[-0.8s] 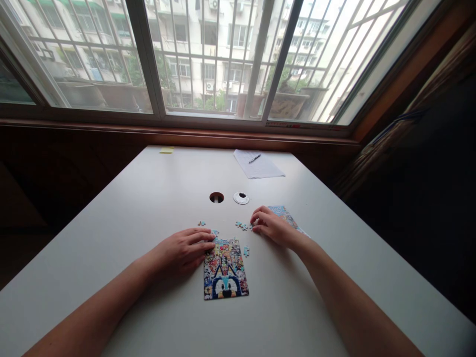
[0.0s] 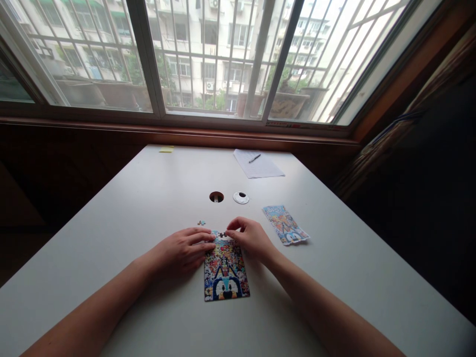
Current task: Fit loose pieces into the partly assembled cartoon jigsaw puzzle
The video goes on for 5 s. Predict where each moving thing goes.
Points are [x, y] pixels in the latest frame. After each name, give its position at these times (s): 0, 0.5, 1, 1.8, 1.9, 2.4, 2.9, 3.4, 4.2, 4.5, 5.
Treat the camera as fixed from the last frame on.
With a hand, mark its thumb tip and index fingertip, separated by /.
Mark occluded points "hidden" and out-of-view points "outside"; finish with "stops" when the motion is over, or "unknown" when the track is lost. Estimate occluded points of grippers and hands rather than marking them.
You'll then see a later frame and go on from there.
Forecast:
right hand: [228, 232]/[228, 232] [226, 233]/[225, 233] [226, 235]/[224, 234] [227, 235]/[223, 236] [227, 236]/[222, 237] [227, 237]/[223, 238] [228, 237]/[223, 237] [225, 236]/[223, 237] [225, 240]/[223, 238] stops

